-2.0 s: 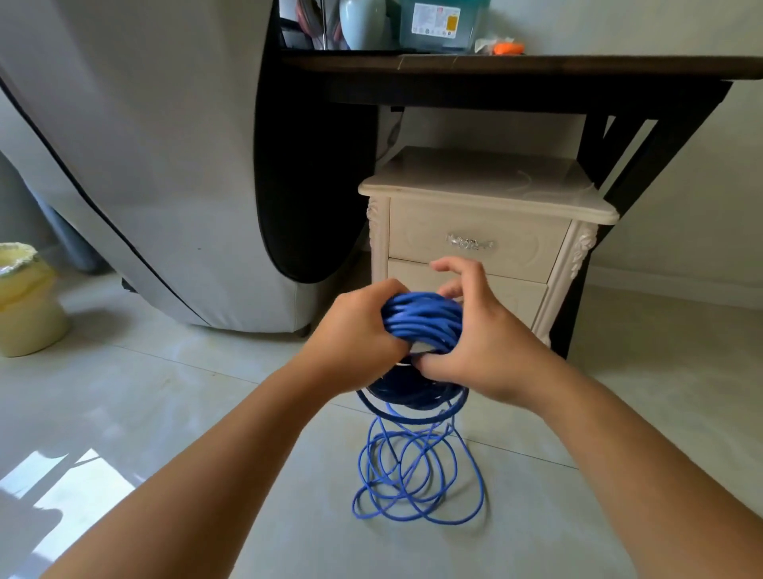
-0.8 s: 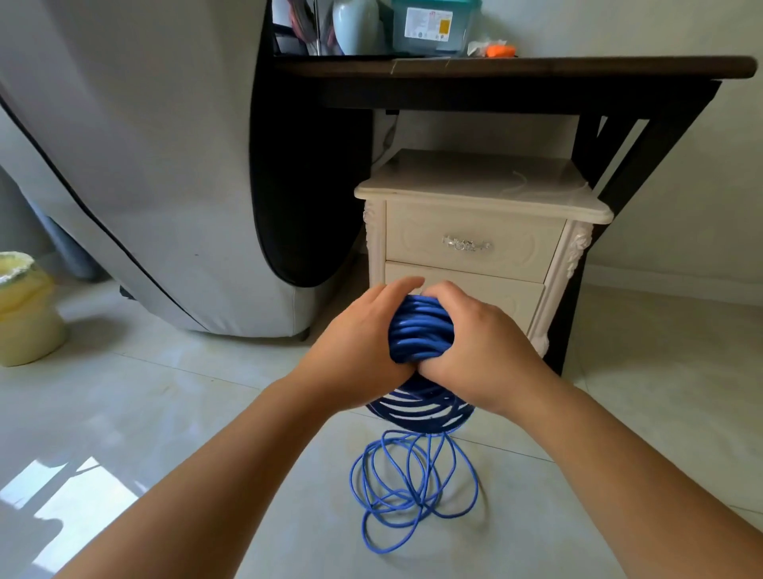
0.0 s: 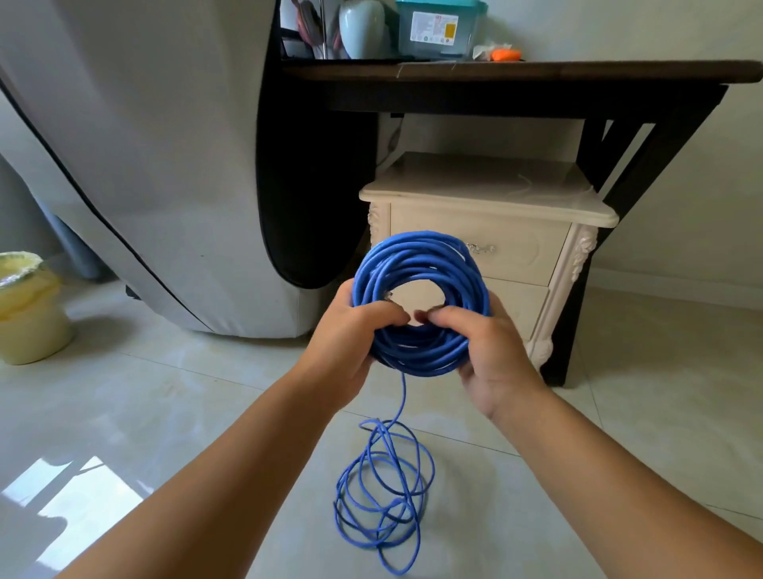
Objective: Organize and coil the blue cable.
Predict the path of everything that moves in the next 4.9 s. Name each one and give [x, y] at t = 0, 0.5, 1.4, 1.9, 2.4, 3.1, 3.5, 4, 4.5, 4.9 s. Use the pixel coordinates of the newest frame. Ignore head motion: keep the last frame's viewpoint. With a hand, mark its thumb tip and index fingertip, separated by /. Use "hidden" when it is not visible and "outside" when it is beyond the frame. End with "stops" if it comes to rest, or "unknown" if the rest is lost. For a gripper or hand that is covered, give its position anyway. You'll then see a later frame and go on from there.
blue cable: [421, 308] [424, 350] [430, 309] [432, 345] [426, 339] [445, 313] [418, 364] [410, 317] [434, 297] [424, 349]
left hand: [413, 323]/[403, 296] [419, 358]/[423, 275] [420, 315]/[410, 289] [422, 352]/[433, 264] [410, 317]/[411, 293] [446, 327]/[422, 283] [415, 369]/[429, 280] [390, 313]/[376, 278] [430, 313]/[422, 296] [416, 379]/[439, 263]
right hand: [427, 320]/[432, 295] [430, 349]/[418, 298] [446, 314]/[443, 286] [432, 350]/[420, 303] [453, 341]/[428, 290] [456, 309]/[469, 270] [419, 358]/[405, 293] [425, 333]/[449, 256] [446, 306]/[451, 275] [431, 357]/[401, 302]

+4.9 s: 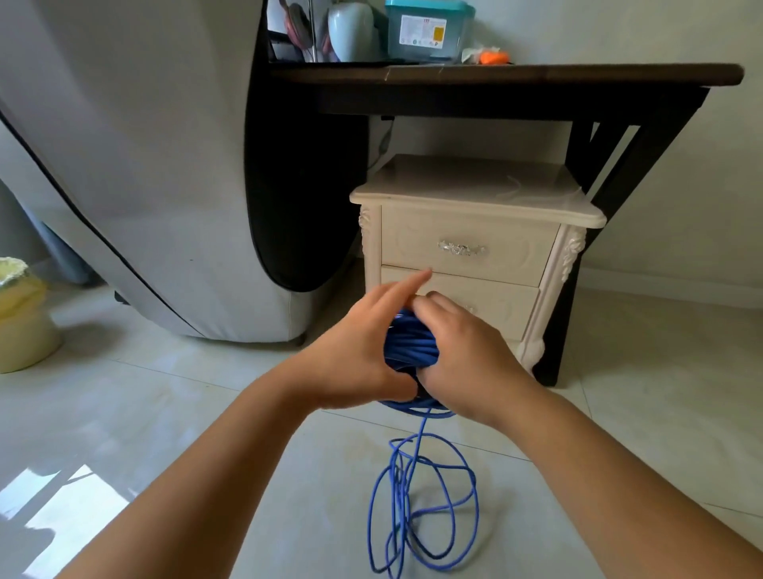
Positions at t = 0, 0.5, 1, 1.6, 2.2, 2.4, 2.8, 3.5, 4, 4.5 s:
blue cable: [412, 352] [411, 327] [411, 295] [416, 344] [417, 343] [401, 315] [392, 310] [399, 338] [400, 337] [396, 316]
left hand: [405, 382]/[426, 265] [394, 323]/[396, 282] [399, 307]/[396, 279] [408, 363]/[406, 264] [404, 348]/[401, 304] [381, 318]/[368, 274] [377, 321]/[370, 285] [397, 355]/[383, 249] [379, 325]/[375, 280] [382, 324]/[381, 288]
right hand: [421, 360]/[390, 305] [410, 346]/[419, 257] [416, 311]/[428, 283] [421, 339]/[416, 280] [416, 350]/[416, 261] [411, 339]/[425, 262] [392, 332]/[410, 280] [407, 354]/[403, 296] [392, 352]/[422, 253] [398, 317]/[445, 254]

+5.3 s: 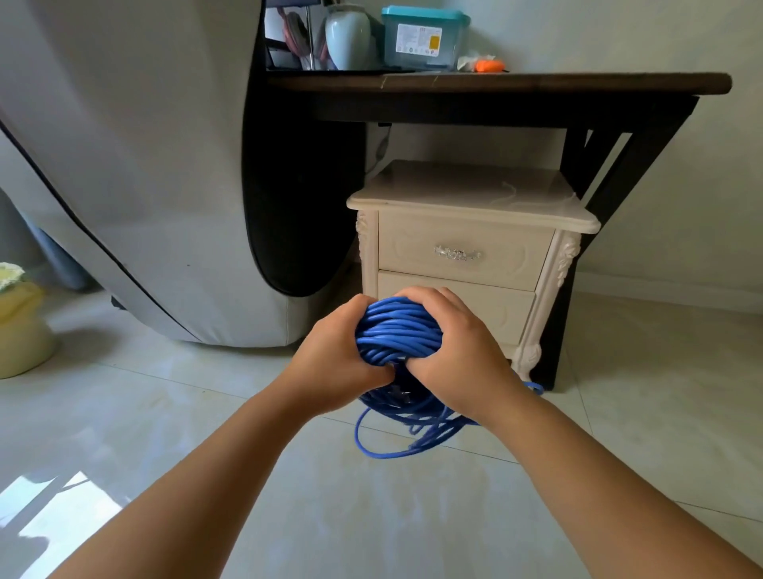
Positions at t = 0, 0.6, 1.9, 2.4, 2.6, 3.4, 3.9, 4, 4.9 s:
blue cable: [399, 358] [389, 329] [490, 299] [502, 301] [495, 301] [409, 360] [406, 357] [405, 358] [384, 365]
left hand: [394, 370]/[391, 308] [376, 336]/[371, 301] [367, 348]/[365, 350] [324, 327]/[315, 322] [332, 315]/[337, 341] [405, 332]/[399, 326] [396, 350]/[391, 329] [401, 349]/[387, 327] [382, 356]/[376, 327]
right hand: [406, 352]/[390, 296] [392, 339]/[418, 271] [501, 307]/[505, 299] [515, 311]/[516, 299] [508, 311]/[512, 301] [433, 340]/[435, 312] [424, 349]/[417, 313] [418, 352]/[415, 313] [424, 335]/[421, 332]

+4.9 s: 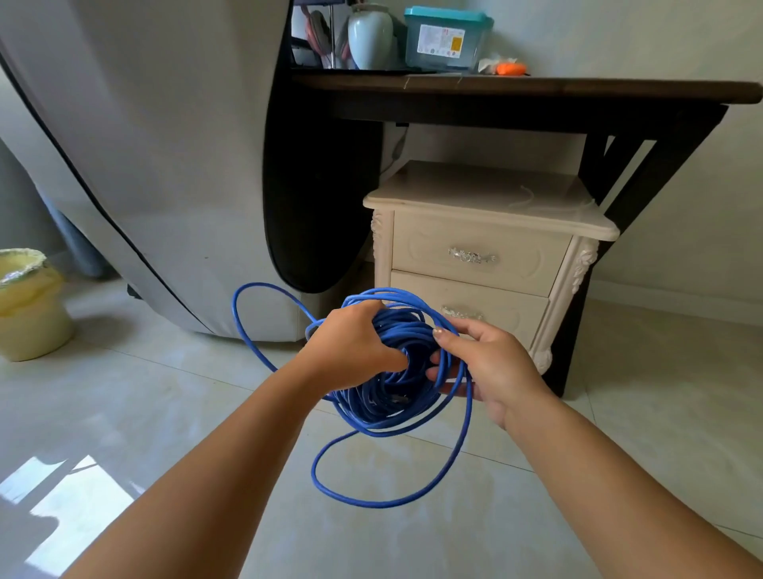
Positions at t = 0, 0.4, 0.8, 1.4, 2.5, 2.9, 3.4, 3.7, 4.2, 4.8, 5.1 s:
blue cable: [399, 364] [370, 334] [388, 342] [423, 331] [405, 343] [396, 327] [432, 328] [423, 354] [418, 350] [414, 310] [432, 308]
left hand: [398, 355]/[393, 325] [355, 335]/[360, 299] [364, 328]/[375, 303] [409, 329]/[406, 308] [384, 339]/[384, 305] [377, 328]/[373, 291] [427, 347]/[409, 291] [422, 373]/[422, 268] [398, 344]/[406, 296] [399, 326]/[399, 280] [428, 327]/[409, 279]
right hand: [441, 336]/[438, 332] [480, 291]/[481, 297] [460, 270]/[393, 318] [434, 340]/[437, 314] [400, 349]/[423, 280] [394, 343]/[437, 277] [440, 323]/[462, 275] [422, 353]/[420, 293] [412, 348]/[419, 270] [419, 327]/[445, 279] [446, 318]/[455, 283]

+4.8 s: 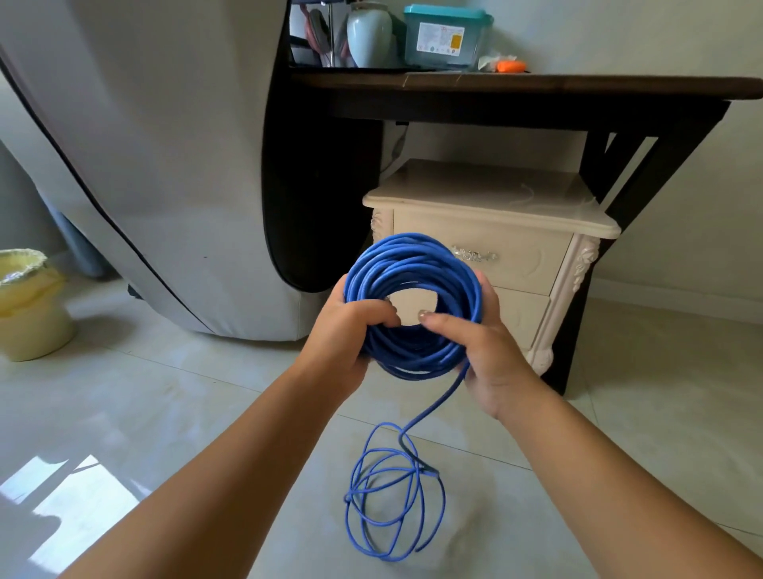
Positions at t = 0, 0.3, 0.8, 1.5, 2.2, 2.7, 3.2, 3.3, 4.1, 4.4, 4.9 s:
blue cable: [412, 308] [431, 306] [414, 350] [411, 326] [413, 345] [412, 304] [439, 316] [433, 333] [415, 316] [413, 310] [441, 311]
left hand: [398, 325]/[398, 278] [427, 326]/[407, 277] [411, 348]/[417, 279] [398, 335]/[394, 295] [400, 348]/[405, 304] [393, 311]/[389, 281] [422, 335]/[409, 278] [422, 349]/[399, 257] [396, 327]/[390, 287] [398, 326]/[396, 303] [432, 327]/[412, 288]
right hand: [418, 326]/[444, 277] [445, 316]/[454, 281] [420, 346]/[409, 284] [416, 330]/[423, 297] [424, 348]/[413, 293] [417, 326]/[433, 281] [446, 319]/[464, 283] [437, 329]/[455, 287] [423, 315]/[443, 265] [422, 320]/[449, 268] [459, 315]/[467, 273]

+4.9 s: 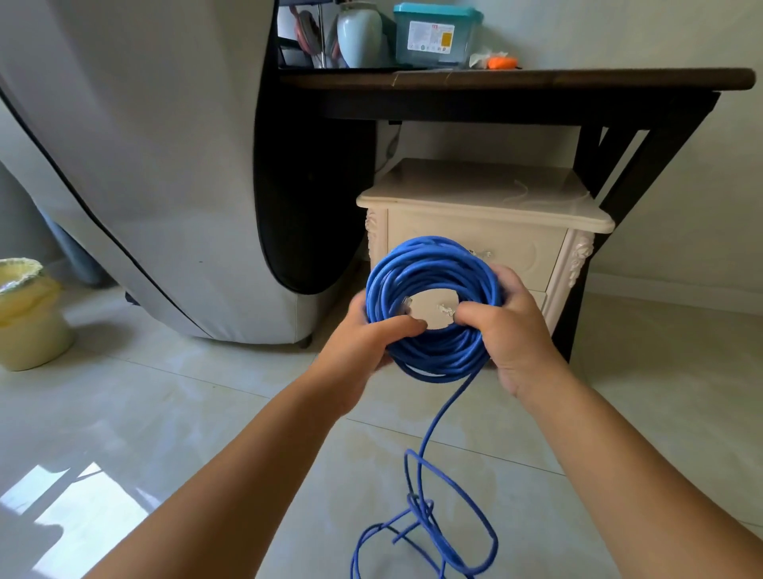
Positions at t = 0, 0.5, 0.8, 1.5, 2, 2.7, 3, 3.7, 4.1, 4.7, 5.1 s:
blue cable: [433, 310] [421, 343] [410, 338] [421, 321] [408, 348] [397, 325] [418, 327] [484, 282] [485, 273] [485, 277] [438, 307]
left hand: [424, 327]/[404, 287] [412, 345]/[407, 288] [395, 333]/[384, 292] [417, 339]/[404, 314] [400, 364]/[405, 304] [378, 329]/[377, 301] [416, 321]/[399, 291] [410, 341]/[436, 360] [407, 333]/[415, 356] [375, 322]/[371, 331] [367, 300]/[365, 309]
right hand: [451, 314]/[458, 271] [427, 346]/[411, 285] [405, 342]/[422, 271] [434, 320]/[439, 284] [414, 350]/[397, 296] [403, 333]/[418, 284] [427, 324]/[434, 305] [482, 291]/[486, 288] [482, 281]/[483, 277] [491, 287]/[498, 273] [452, 320]/[452, 301]

